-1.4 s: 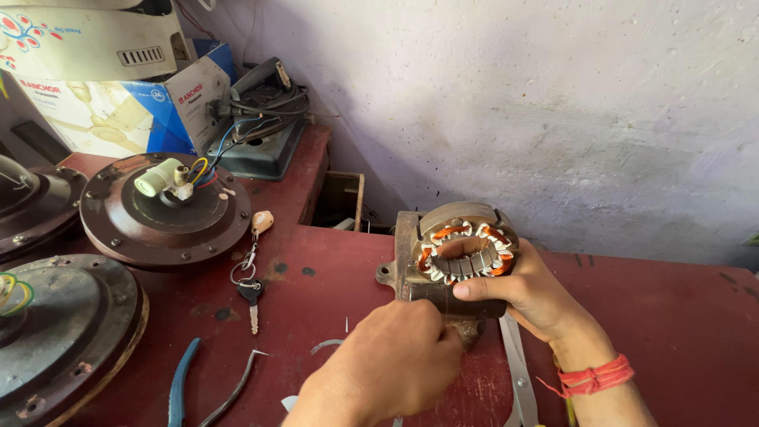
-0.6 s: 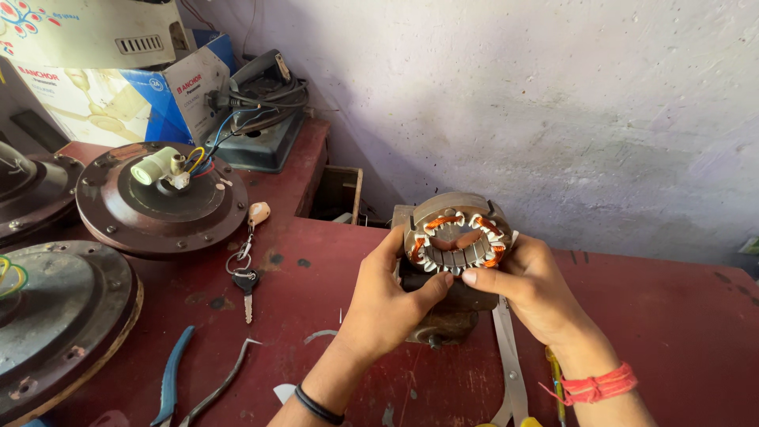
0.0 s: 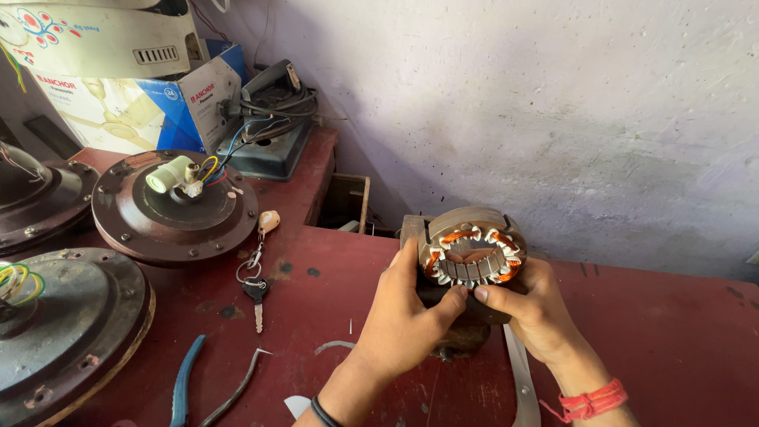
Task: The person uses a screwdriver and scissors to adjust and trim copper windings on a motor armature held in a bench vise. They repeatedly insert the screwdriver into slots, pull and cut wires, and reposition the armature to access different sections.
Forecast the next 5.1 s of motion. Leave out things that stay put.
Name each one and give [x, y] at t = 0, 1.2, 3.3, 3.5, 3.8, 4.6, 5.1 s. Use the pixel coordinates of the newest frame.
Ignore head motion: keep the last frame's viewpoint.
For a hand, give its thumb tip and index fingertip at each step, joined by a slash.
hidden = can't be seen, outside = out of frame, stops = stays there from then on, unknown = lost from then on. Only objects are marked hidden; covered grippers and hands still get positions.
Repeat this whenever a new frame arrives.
thin copper wire strand: hidden hidden [415, 377] [417, 376] [426, 372] [439, 364] [496, 322]
left hand: [464, 290]/[450, 243] [462, 295]/[450, 253] [473, 299]/[464, 272] [471, 298]/[464, 270] [472, 297]/[466, 269] [461, 296]/[462, 256] [465, 296]/[463, 258]
right hand: [482, 292]/[470, 261] [489, 372]/[483, 345] unknown

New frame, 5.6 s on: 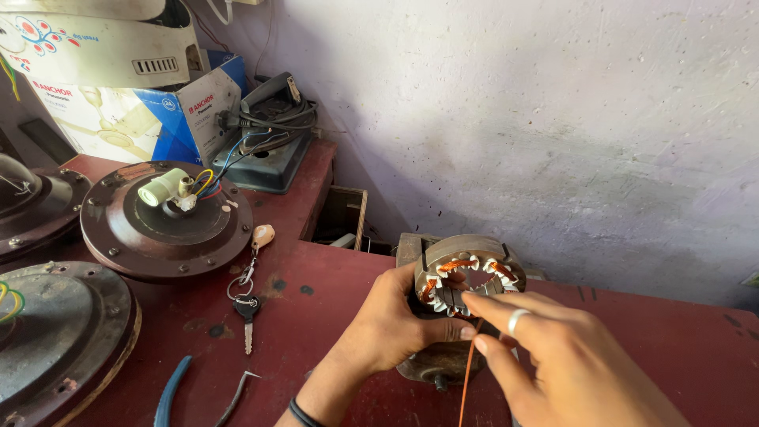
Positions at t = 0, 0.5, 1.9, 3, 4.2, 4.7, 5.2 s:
thin copper wire strand: [470, 362] [463, 362] [447, 346] [472, 396] [444, 363] [441, 390] [444, 382]
left hand: [471, 334]/[467, 282] [474, 325]/[462, 282] [447, 295]/[463, 275] [444, 314]/[452, 282] [470, 327]/[461, 290] [461, 324]/[461, 293] [458, 319]/[458, 277]
right hand: [485, 342]/[476, 298] [477, 344]/[473, 278] [442, 394]/[443, 370] [467, 355]/[473, 337] [438, 422]/outside [482, 405]/[481, 394] [479, 323]/[477, 291]

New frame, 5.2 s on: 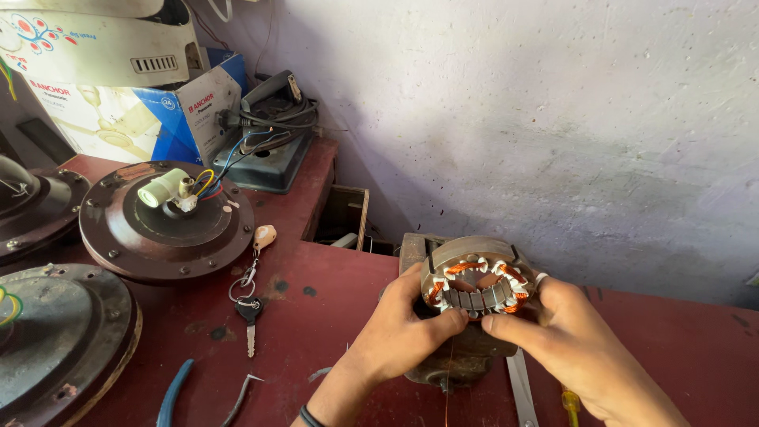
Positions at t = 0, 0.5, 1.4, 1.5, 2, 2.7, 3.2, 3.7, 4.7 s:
thin copper wire strand: [448, 382] [448, 386] [446, 388] [446, 385] [449, 383] [440, 399] stops
left hand: [462, 318]/[462, 275] [458, 320]/[461, 277] [460, 320]/[461, 274] [460, 323]/[461, 277] [465, 326]/[465, 287] [467, 323]/[467, 276] [472, 322]/[469, 275] [474, 323]/[468, 275] [481, 325]/[474, 294]
right hand: [483, 322]/[481, 289] [491, 319]/[483, 271] [489, 318]/[475, 275] [489, 318]/[476, 274] [491, 318]/[481, 269] [490, 319]/[493, 269] [487, 322]/[497, 271] [486, 319]/[499, 271] unknown

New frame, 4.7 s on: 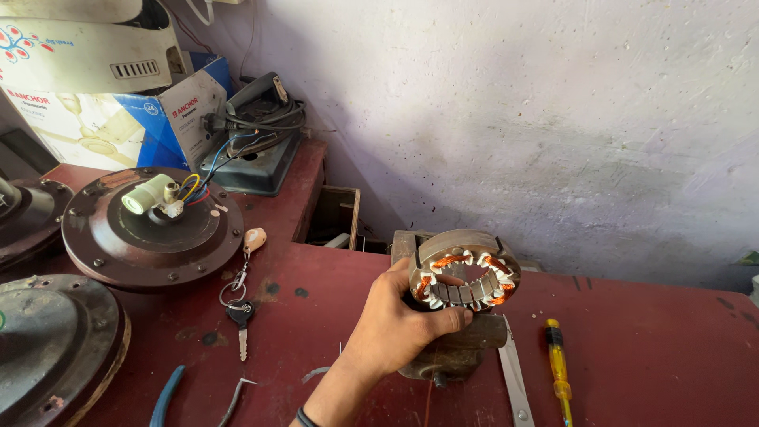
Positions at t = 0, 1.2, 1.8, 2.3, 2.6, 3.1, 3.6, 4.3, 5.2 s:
thin copper wire strand: [431, 391] [489, 338] [491, 375] [471, 377] [461, 373] [449, 377] [442, 372] [446, 373] [448, 341]
left hand: [467, 320]/[459, 289] [464, 329]/[461, 287] [462, 329]/[460, 288] [474, 322]/[458, 282] [467, 320]/[456, 278] [460, 321]/[457, 272] [451, 302]/[450, 282] [464, 290]/[446, 268] [467, 399]/[415, 416]

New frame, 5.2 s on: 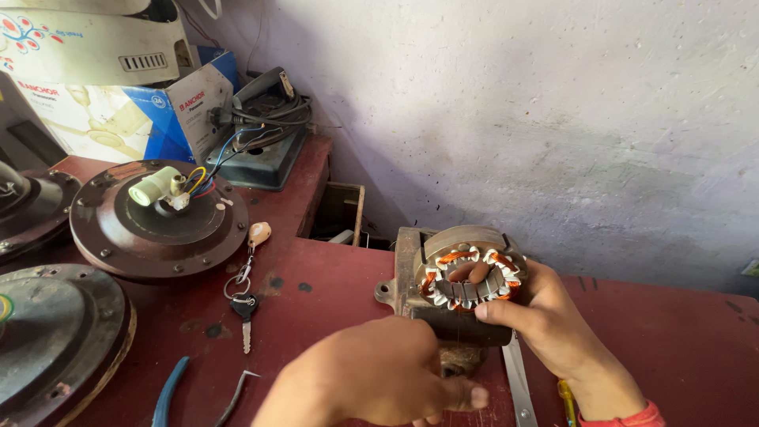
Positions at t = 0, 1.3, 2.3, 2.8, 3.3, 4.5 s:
thin copper wire strand: [458, 338] hidden [456, 321] hidden hidden [439, 393]
left hand: [476, 396]/[422, 411] [472, 299]/[464, 380] [467, 333]/[452, 393] [470, 341]/[448, 402] [472, 347]/[447, 403] [470, 315]/[464, 263]
right hand: [481, 313]/[476, 285] [489, 330]/[465, 274] [479, 320]/[462, 282] [476, 320]/[458, 283] [479, 320]/[458, 282] [483, 317]/[467, 268]

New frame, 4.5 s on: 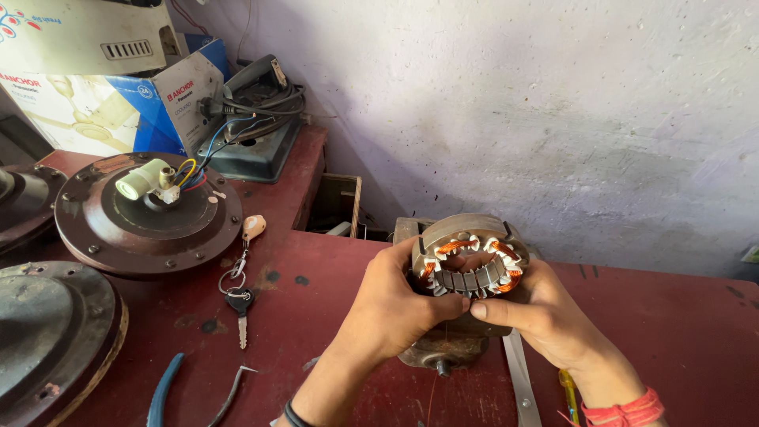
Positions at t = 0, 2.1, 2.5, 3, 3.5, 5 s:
thin copper wire strand: [434, 385] [433, 394] [436, 404] [436, 405] [434, 416] [432, 406]
yellow tester screwdriver: [568, 389] [568, 389] [568, 389] [708, 344] outside [507, 406]
left hand: [465, 306]/[458, 254] [476, 308]/[461, 269] [477, 305]/[463, 269] [475, 304]/[461, 265] stops
right hand: [478, 308]/[461, 258] outside [533, 333]/[543, 337] [631, 338]/[649, 327] [641, 395]/[669, 378] outside/[496, 422]

